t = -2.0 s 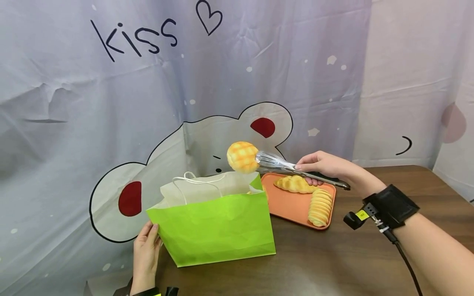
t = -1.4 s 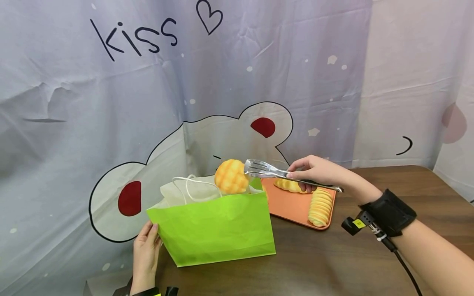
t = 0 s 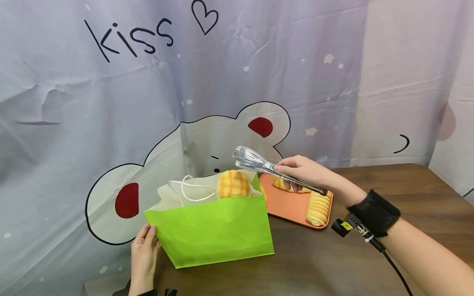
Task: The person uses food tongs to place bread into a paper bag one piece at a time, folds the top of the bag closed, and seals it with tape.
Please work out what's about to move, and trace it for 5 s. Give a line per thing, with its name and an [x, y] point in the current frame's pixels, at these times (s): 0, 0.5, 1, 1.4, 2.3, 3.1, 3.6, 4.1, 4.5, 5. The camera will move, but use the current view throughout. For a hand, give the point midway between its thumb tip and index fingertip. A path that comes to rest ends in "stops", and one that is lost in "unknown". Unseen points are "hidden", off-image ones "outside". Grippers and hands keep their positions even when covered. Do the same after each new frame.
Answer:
metal food tongs: [274, 170] [266, 172] [280, 160] [258, 175] [293, 186] [289, 207] [289, 204] [296, 184] [301, 165] [292, 167]
triangular bread piece: hidden hidden hidden hidden hidden hidden hidden [260, 166] [257, 143] [238, 149]
right hand: [275, 176] [272, 177] [281, 166] [264, 178] [290, 187] [285, 208] [287, 205] [295, 184] [302, 165] [294, 170]

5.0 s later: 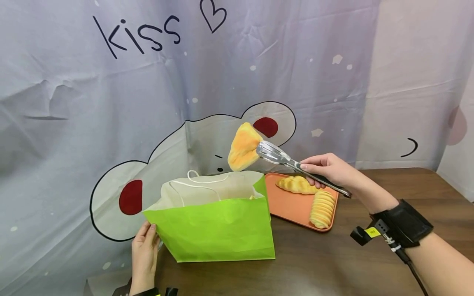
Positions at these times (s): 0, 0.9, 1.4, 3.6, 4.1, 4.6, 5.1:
metal food tongs: [299, 167] [288, 174] [309, 171] hidden [323, 183] [319, 170] [308, 169]
triangular bread piece: [245, 147] [212, 199] stops
long braided bread: [297, 185] [297, 185] [297, 185] hidden [298, 157] [286, 140] [266, 136]
right hand: [301, 170] [296, 180] [311, 173] unknown

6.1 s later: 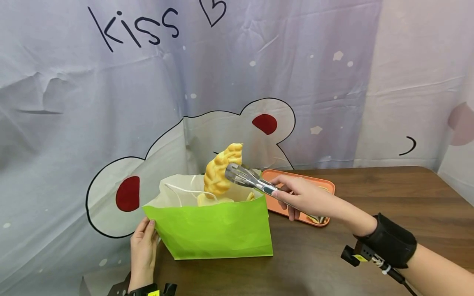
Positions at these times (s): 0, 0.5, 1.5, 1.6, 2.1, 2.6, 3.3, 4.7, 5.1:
metal food tongs: [270, 189] [265, 182] [266, 176] [268, 175] [315, 172] [350, 192] [348, 202] [328, 171] [296, 153]
long braided bread: [221, 169] [219, 169] [236, 192] stops
ridged spiral bread roll: [318, 218] [318, 218] [318, 218] [318, 218] [318, 218] [318, 218] [319, 204] [287, 157] [250, 136]
right hand: [273, 194] [268, 189] [274, 183] [276, 183] [316, 176] [351, 197] [349, 206] [326, 171] [294, 155]

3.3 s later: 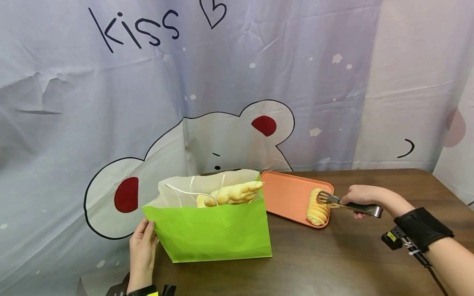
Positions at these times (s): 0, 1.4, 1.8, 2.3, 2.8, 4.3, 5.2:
metal food tongs: [347, 204] [327, 173] [295, 155] [253, 158] [242, 175] [286, 165] [355, 194]
ridged spiral bread roll: [318, 206] [286, 159] [250, 138] [215, 148] [204, 194] [198, 204] [198, 204]
right hand: [348, 208] [325, 173] [293, 157] [264, 166] [253, 172] [297, 167] [368, 202]

